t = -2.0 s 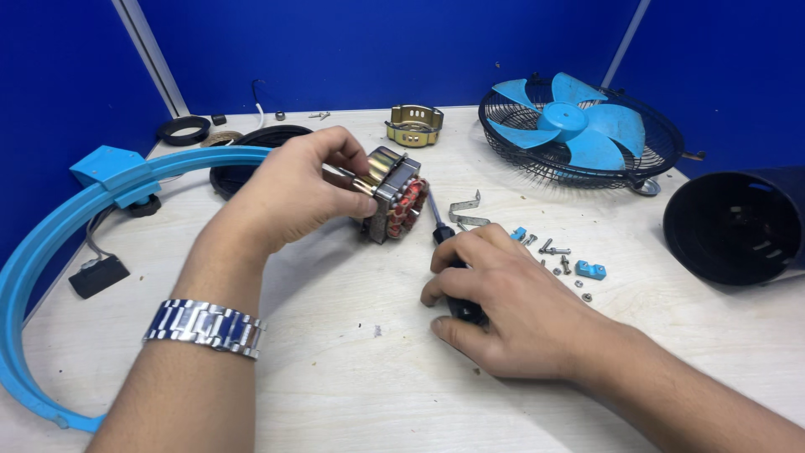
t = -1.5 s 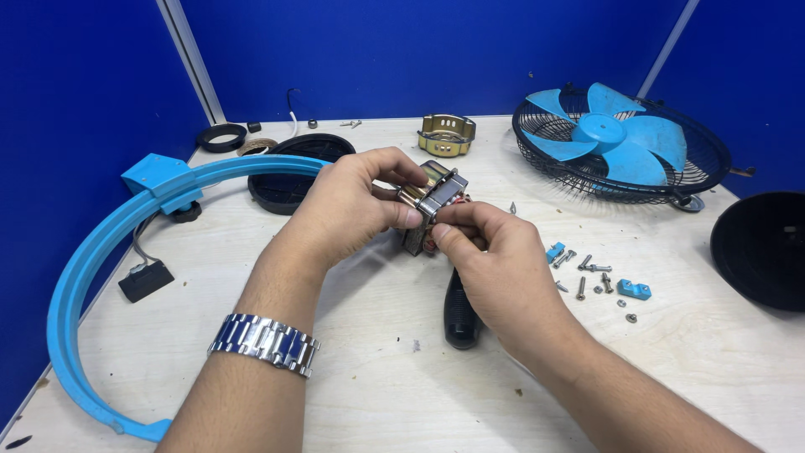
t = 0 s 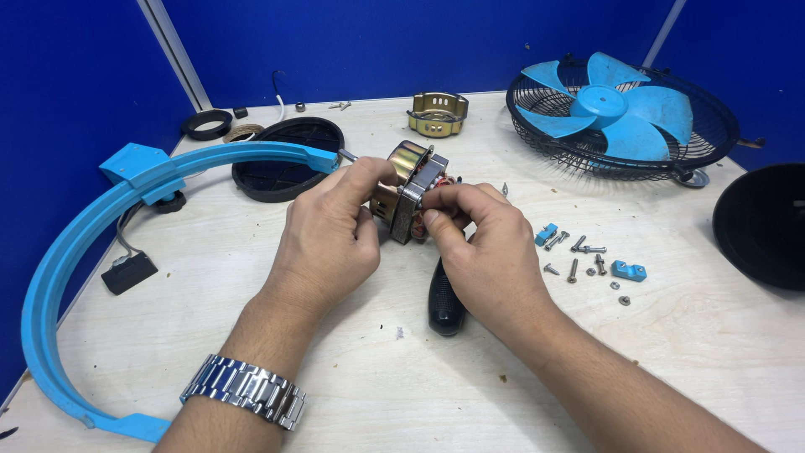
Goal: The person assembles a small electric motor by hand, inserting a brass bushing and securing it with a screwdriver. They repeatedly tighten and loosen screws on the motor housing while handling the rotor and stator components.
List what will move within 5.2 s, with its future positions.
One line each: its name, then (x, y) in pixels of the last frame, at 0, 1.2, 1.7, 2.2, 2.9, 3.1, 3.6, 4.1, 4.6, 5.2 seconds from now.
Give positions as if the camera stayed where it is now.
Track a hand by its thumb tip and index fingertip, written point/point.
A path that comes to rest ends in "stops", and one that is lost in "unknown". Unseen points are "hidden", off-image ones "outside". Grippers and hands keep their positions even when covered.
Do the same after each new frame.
left hand: (358, 216)/(390, 185) (371, 219)/(403, 179) (369, 223)/(401, 178) (369, 226)/(396, 180) (368, 225)/(393, 187) (366, 227)/(403, 192) (363, 228)/(402, 190) (366, 233)/(398, 184) (366, 230)/(402, 198) (368, 226)/(402, 187)
right hand: (430, 217)/(424, 213) (433, 217)/(425, 205) (437, 222)/(424, 208) (430, 210)/(424, 204) (417, 205)/(409, 180) (419, 204)/(409, 176) (420, 205)/(410, 177) (420, 206)/(412, 176) stops

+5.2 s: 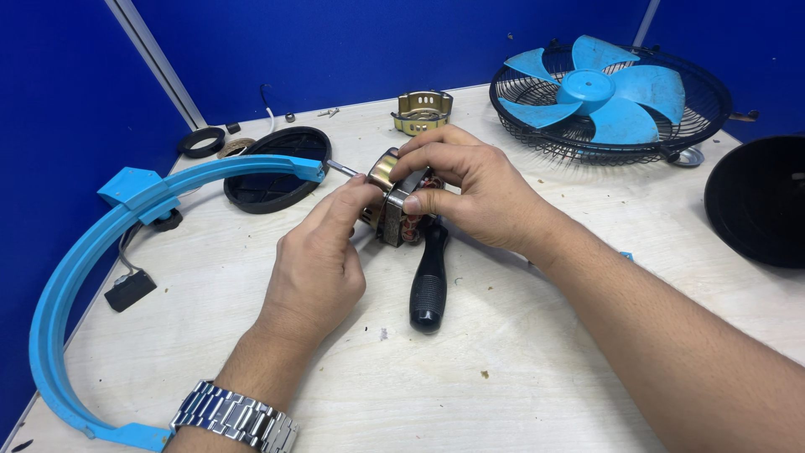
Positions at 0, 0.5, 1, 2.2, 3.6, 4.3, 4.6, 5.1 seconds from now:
left hand: (351, 235)/(380, 194) (347, 229)/(354, 163) (351, 236)/(381, 194) (353, 247)/(366, 187) (350, 249)/(359, 182) (360, 240)/(381, 197) (362, 232)/(378, 191) (373, 245)/(379, 180)
right hand: (402, 209)/(395, 181) (400, 210)/(393, 183) (401, 209)/(394, 181) (404, 210)/(394, 184) (401, 210)/(394, 184) (403, 209)/(394, 183) (409, 212)/(420, 196) (405, 211)/(418, 206)

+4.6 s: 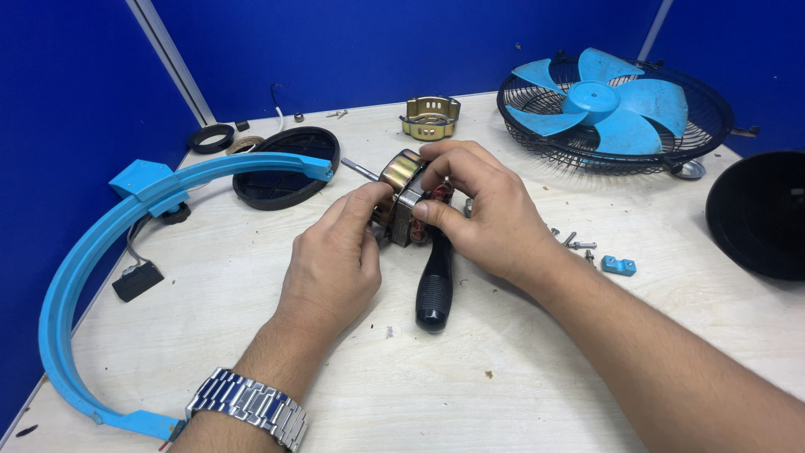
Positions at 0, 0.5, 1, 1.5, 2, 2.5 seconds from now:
electric motor with brass housing and red windings: (407, 198) (401, 195) (404, 193) (407, 193) (397, 181) (397, 181)
long steel bolt: hidden hidden hidden (429, 200) (461, 269) (528, 255)
left hand: (369, 231)/(386, 191) (379, 243)/(387, 180) (377, 245)/(385, 180) (375, 245)/(383, 182) (458, 241)/(459, 194) (436, 242)/(440, 221)
right hand: (416, 212)/(427, 197) (412, 211)/(425, 207) (418, 206)/(426, 210) (447, 214)/(448, 212) (480, 222)/(447, 228) (515, 226)/(501, 212)

